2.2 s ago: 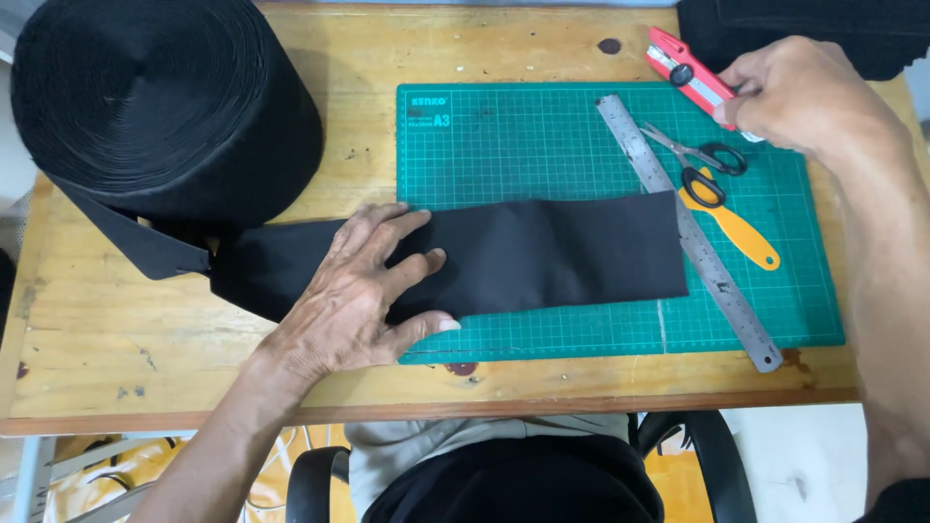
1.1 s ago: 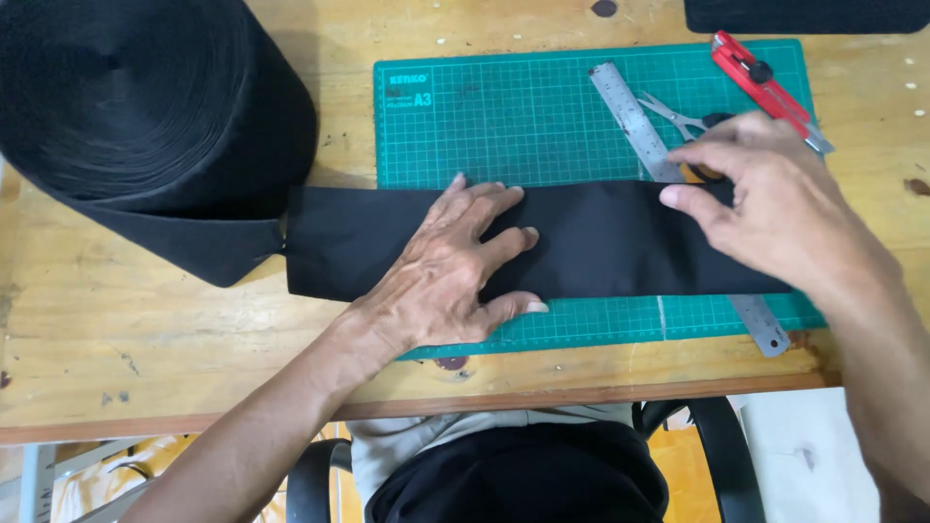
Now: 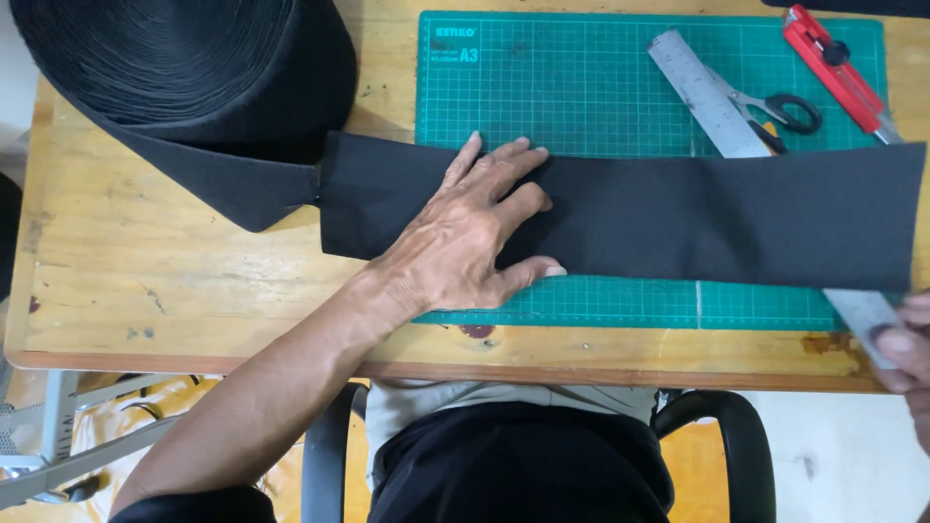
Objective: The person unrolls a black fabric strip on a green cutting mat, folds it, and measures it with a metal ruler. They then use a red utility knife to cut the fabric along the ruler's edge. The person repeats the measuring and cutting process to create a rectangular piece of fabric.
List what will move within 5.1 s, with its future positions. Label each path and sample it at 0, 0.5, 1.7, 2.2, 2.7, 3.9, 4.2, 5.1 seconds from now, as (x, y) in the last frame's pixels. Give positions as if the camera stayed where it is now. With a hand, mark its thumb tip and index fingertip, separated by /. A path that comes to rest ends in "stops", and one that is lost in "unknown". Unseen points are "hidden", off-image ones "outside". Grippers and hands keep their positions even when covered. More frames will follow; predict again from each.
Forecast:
metal ruler: (698, 179) (687, 201) (631, 187) stops
black fabric strip: (618, 215) (591, 220) (558, 224) (575, 218) (564, 229) (579, 225) (569, 225) (594, 216)
small black fabric scrap: hidden hidden hidden (305, 227) (319, 216) (342, 239) (336, 268) (357, 269)
left hand: (557, 271)/(545, 210) (563, 274)/(546, 211) (271, 175)/(276, 171) (245, 156)/(243, 131) (291, 202)/(301, 233) (320, 246)/(319, 247) (304, 272)/(301, 274) (336, 190)/(324, 247)

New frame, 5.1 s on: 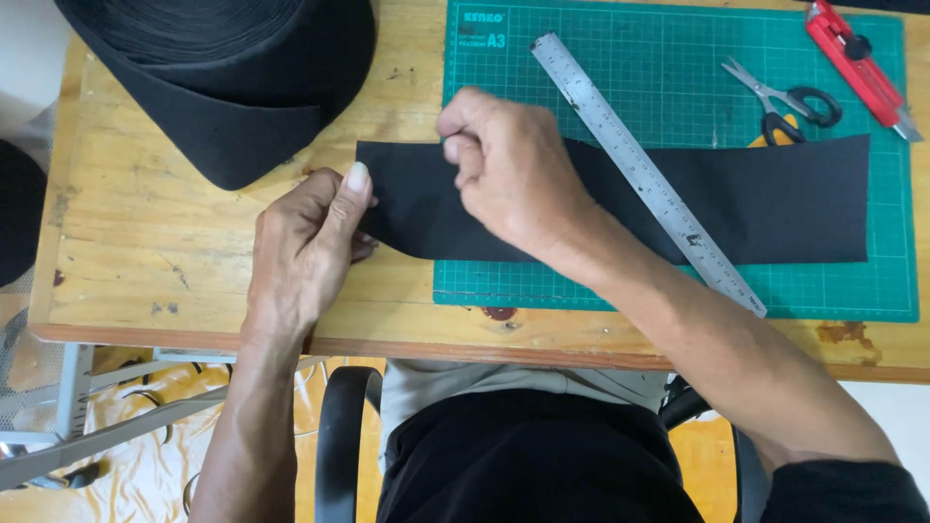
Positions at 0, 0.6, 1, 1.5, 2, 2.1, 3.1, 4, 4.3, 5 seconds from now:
metal ruler: (648, 177) (648, 177) (648, 177) (648, 177) (648, 177) (648, 177) (594, 191) (592, 188) (593, 188) (602, 172)
black fabric strip: (618, 203) (618, 203) (615, 199) (606, 203) (605, 197) (599, 199) (647, 183) (651, 179) (652, 176) (660, 190)
small black fabric scrap: (379, 253) (392, 254) (381, 295) outside outside hidden hidden hidden hidden hidden
left hand: (365, 173)/(350, 229) (388, 198)/(382, 196) (400, 204)/(383, 188) (415, 202)/(365, 148) (581, 239)/(565, 190) (580, 246)/(574, 193) (608, 234)/(601, 170) (608, 233)/(598, 151) (600, 231)/(588, 159) (619, 223)/(617, 123)
right hand: (467, 140)/(446, 143) (413, 283)/(420, 284) (419, 291)/(431, 326) outside unknown

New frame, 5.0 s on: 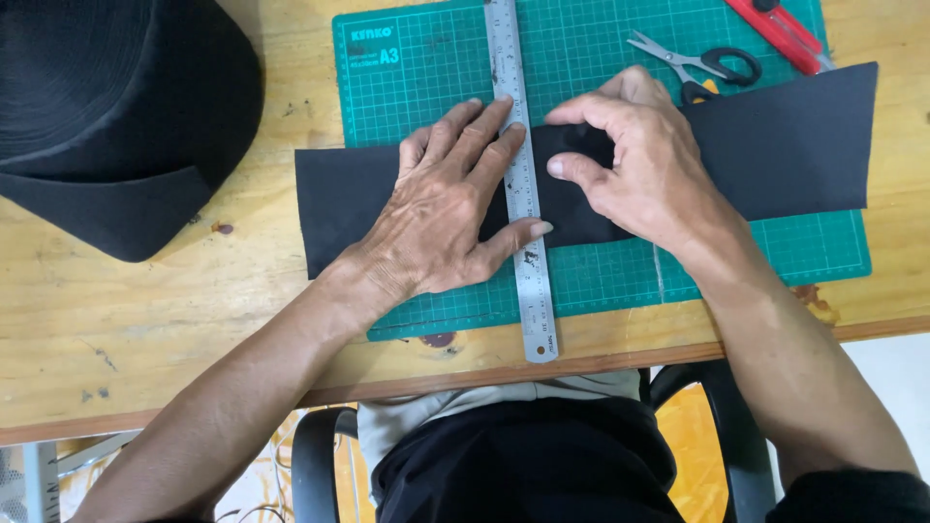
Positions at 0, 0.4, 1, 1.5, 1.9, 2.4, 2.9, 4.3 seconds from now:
right hand: (554, 166)/(549, 118) (558, 167)/(552, 118) (579, 253)/(577, 213) (576, 241)/(576, 213) (564, 220)/(561, 150) (564, 238)/(558, 153) (581, 247)/(576, 191) (575, 241)/(578, 211)

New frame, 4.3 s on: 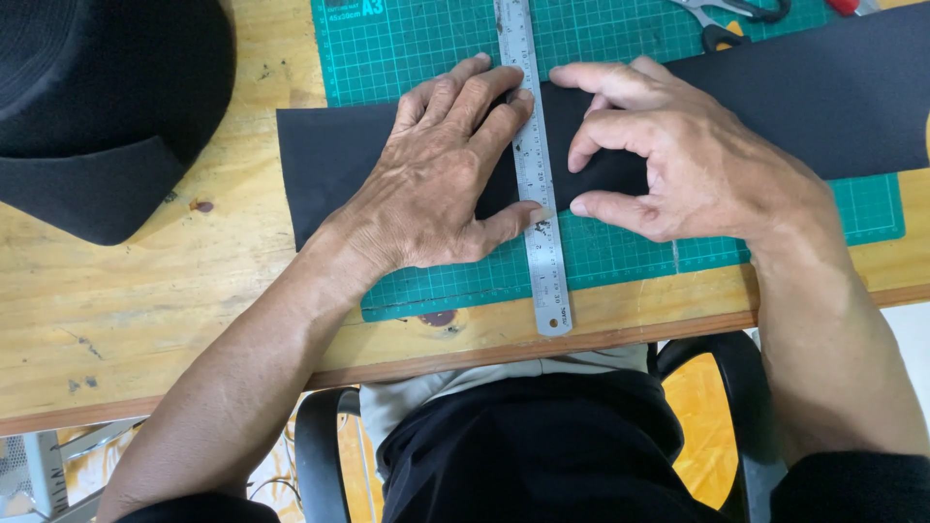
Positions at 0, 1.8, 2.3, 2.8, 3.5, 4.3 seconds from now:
red utility knife: (850, 6) outside outside outside outside outside
black fabric strip: (603, 157) (594, 137) (610, 137) (602, 136) (609, 138) (610, 139)
right hand: (581, 209)/(584, 176) outside outside unknown

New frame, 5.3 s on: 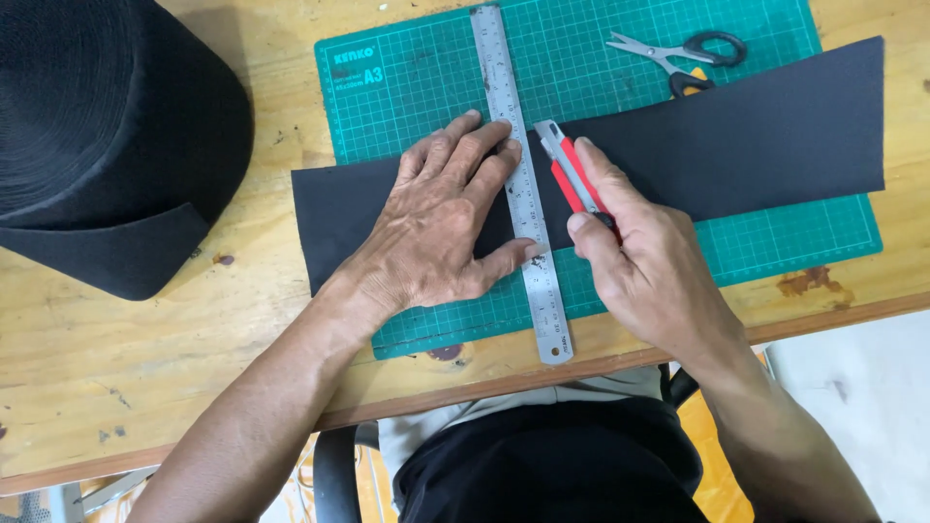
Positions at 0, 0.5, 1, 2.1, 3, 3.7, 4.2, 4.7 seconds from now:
red utility knife: (575, 179) (565, 182) (563, 184) (558, 231) (582, 318) (561, 191) (547, 199) (562, 267)
black fabric strip: (603, 163) (604, 168) (602, 171) (589, 182) (584, 183) (597, 171) (587, 178) (579, 182)
left hand: (537, 249)/(519, 144) (535, 252)/(519, 149) (533, 254)/(522, 159) stops
right hand: (578, 218)/(575, 141) (571, 221)/(571, 149) (563, 225)/(572, 150) (560, 294)/(555, 203) (580, 371)/(581, 275) (557, 222)/(562, 151) (542, 234)/(545, 144) (553, 301)/(551, 212)

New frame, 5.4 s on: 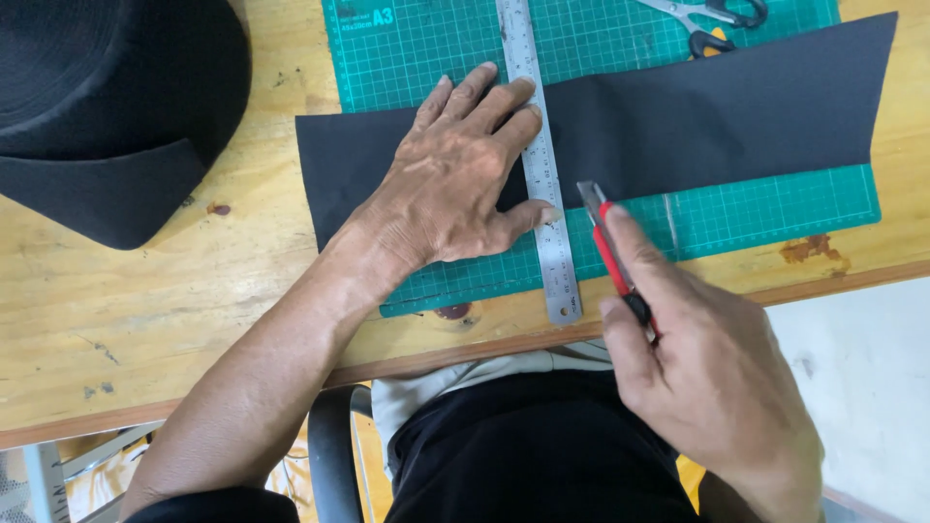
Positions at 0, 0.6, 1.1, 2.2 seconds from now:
red utility knife: (616, 261) (575, 149) (575, 190) (697, 203)
black fabric strip: (599, 138) (613, 125) (605, 136) (737, 127)
right hand: (607, 304)/(610, 204) (571, 183)/(575, 102) (565, 224)/(569, 132) (674, 255)/(719, 163)

